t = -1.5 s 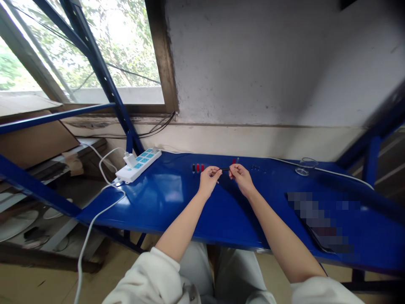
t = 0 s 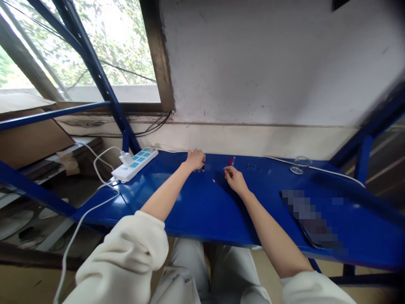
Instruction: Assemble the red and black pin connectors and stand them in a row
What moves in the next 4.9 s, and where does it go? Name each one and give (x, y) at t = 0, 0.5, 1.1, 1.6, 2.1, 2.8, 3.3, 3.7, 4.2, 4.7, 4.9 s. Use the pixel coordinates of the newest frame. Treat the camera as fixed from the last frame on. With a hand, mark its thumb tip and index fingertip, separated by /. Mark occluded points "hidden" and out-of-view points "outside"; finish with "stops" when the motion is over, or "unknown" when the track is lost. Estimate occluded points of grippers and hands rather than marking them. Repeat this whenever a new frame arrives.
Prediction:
red pin connector: (230, 161) (230, 161) (231, 162) (220, 170) (215, 171) (217, 171) (217, 168) (210, 167) stops
left hand: (202, 164)/(204, 163) (215, 165)/(217, 164) (219, 176)/(223, 177) (216, 174)/(221, 167) (212, 172)/(214, 170) (213, 171)/(215, 169) (208, 168)/(209, 165) (197, 166)/(202, 167) (211, 172)/(211, 177) (214, 175)/(214, 181) (214, 176)/(214, 181)
right hand: (226, 172)/(223, 170) (234, 169)/(234, 166) (227, 163)/(230, 163) (221, 171)/(219, 173) (219, 172)/(220, 174) (224, 172)/(222, 168) (217, 171)/(217, 172) (209, 171)/(209, 171) (214, 173)/(216, 170) (225, 174)/(222, 173) (225, 174)/(222, 174)

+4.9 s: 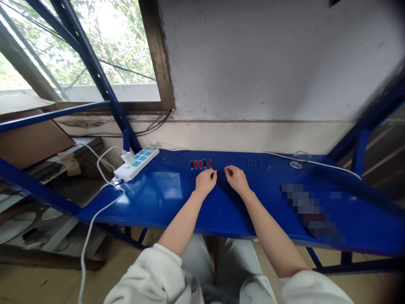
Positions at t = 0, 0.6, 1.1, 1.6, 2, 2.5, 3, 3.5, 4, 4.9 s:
red pin connector: (211, 163) (211, 163) (211, 163) (213, 165) (215, 166) (222, 167) (222, 166) (220, 166) (219, 167) (219, 171)
left hand: (216, 172)/(216, 177) (216, 172)/(216, 178) (215, 173)/(216, 174) (215, 167)/(209, 154) (211, 166)/(214, 164) (218, 168)/(220, 165) (217, 167)/(218, 164) (216, 166)/(217, 166) (214, 163)/(215, 167) (217, 167)/(220, 168)
right hand: (227, 170)/(223, 170) (226, 171)/(223, 171) (226, 171)/(223, 171) (226, 171)/(223, 171) (227, 169)/(224, 169) (234, 163)/(230, 174) (229, 163)/(227, 169) (228, 164)/(226, 166) (232, 162)/(228, 160) (217, 175)/(218, 176)

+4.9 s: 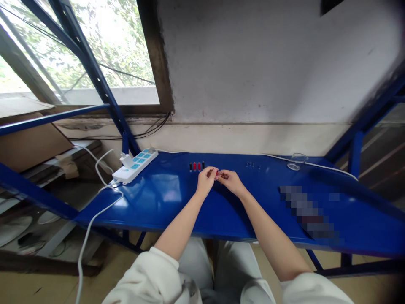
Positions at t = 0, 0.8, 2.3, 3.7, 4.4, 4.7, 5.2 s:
black pin connector: (203, 165) (203, 165) (203, 165) (218, 170) (214, 170) (207, 167) (214, 170)
red pin connector: (218, 173) (227, 165) (226, 161) stops
left hand: (216, 169)/(218, 171) (216, 175)/(217, 179) (207, 171)/(202, 159) (215, 168)/(216, 172) (210, 165)/(212, 175) (204, 164)/(207, 171) (213, 167)/(214, 172)
right hand: (215, 177)/(217, 179) (226, 165)/(227, 166) (231, 168)/(234, 168) (224, 166)/(225, 179) (222, 169)/(221, 175) (224, 168)/(223, 167) (216, 174)/(216, 175)

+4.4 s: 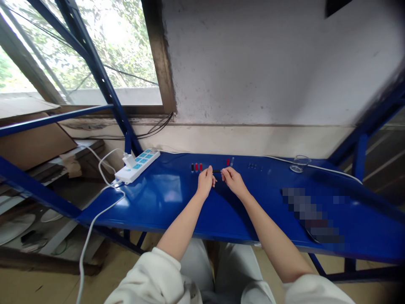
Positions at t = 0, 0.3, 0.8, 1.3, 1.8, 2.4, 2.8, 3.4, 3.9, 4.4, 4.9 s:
red pin connector: (201, 167) (201, 167) (201, 167) (201, 167) (201, 167) (201, 167) (201, 167) (201, 166) (217, 170) (215, 169) (207, 166)
black pin connector: (216, 171) (209, 168) (216, 171) (219, 174) (231, 165) (230, 163) (228, 164) (228, 164) hidden hidden hidden
clear plastic sleeve: (221, 171) (220, 168) (218, 169) hidden hidden hidden (234, 165) (237, 167) (241, 170) stops
left hand: (212, 166)/(214, 176) (206, 165)/(208, 171) (216, 168)/(216, 173) (219, 170)/(221, 172) (214, 171)/(216, 172) (217, 174)/(220, 176) (217, 175)/(220, 173) (204, 170)/(204, 165) (216, 169)/(216, 168) (210, 165)/(212, 171) (212, 165)/(210, 168)
right hand: (224, 170)/(223, 176) (226, 169)/(225, 168) (218, 175)/(218, 176) (217, 178)/(219, 179) (232, 170)/(234, 171) (228, 167)/(229, 168) (230, 167)/(232, 169) (227, 172)/(230, 174) (224, 166)/(222, 176) unknown

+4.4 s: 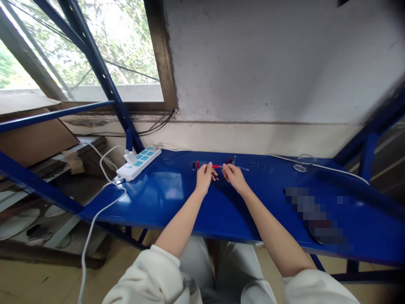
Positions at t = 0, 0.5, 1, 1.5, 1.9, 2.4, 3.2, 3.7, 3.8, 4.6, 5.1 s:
red pin connector: (198, 165) (198, 165) (198, 165) (198, 165) (198, 165) (205, 165) (219, 165) (220, 166) (220, 165) (219, 165) (214, 165)
red pin connector: (216, 167) (208, 164) (226, 165) (230, 165) stops
clear plastic sleeve: hidden (219, 170) (238, 169) hidden hidden hidden hidden hidden hidden hidden hidden
left hand: (212, 163)/(214, 169) (214, 163)/(212, 166) (229, 168)/(228, 169) (231, 167)/(230, 168) (230, 167)/(227, 166) (206, 169)/(199, 157) (215, 165)/(216, 163) stops

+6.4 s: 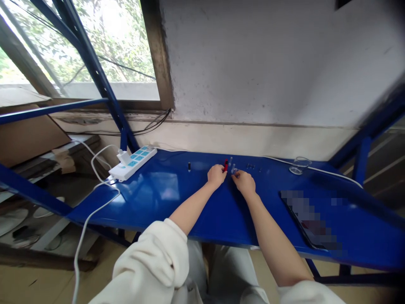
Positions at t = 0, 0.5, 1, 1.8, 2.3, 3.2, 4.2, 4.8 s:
black pin connector: (189, 166) (189, 166) (189, 166) (213, 167) (215, 169) (210, 170) (205, 168) (210, 166)
left hand: (227, 171)/(226, 172) (228, 173)/(224, 174) (193, 165)/(188, 157) (212, 168)/(212, 166) (213, 169)/(214, 168) (208, 163)/(206, 178) (203, 161)/(205, 172) (212, 166)/(213, 166)
right hand: (233, 176)/(234, 177) (232, 176)/(234, 177) (225, 174)/(230, 184) (223, 168)/(220, 174) (222, 169)/(222, 176) (218, 171)/(217, 177) (219, 172)/(216, 168) (218, 173)/(216, 171)

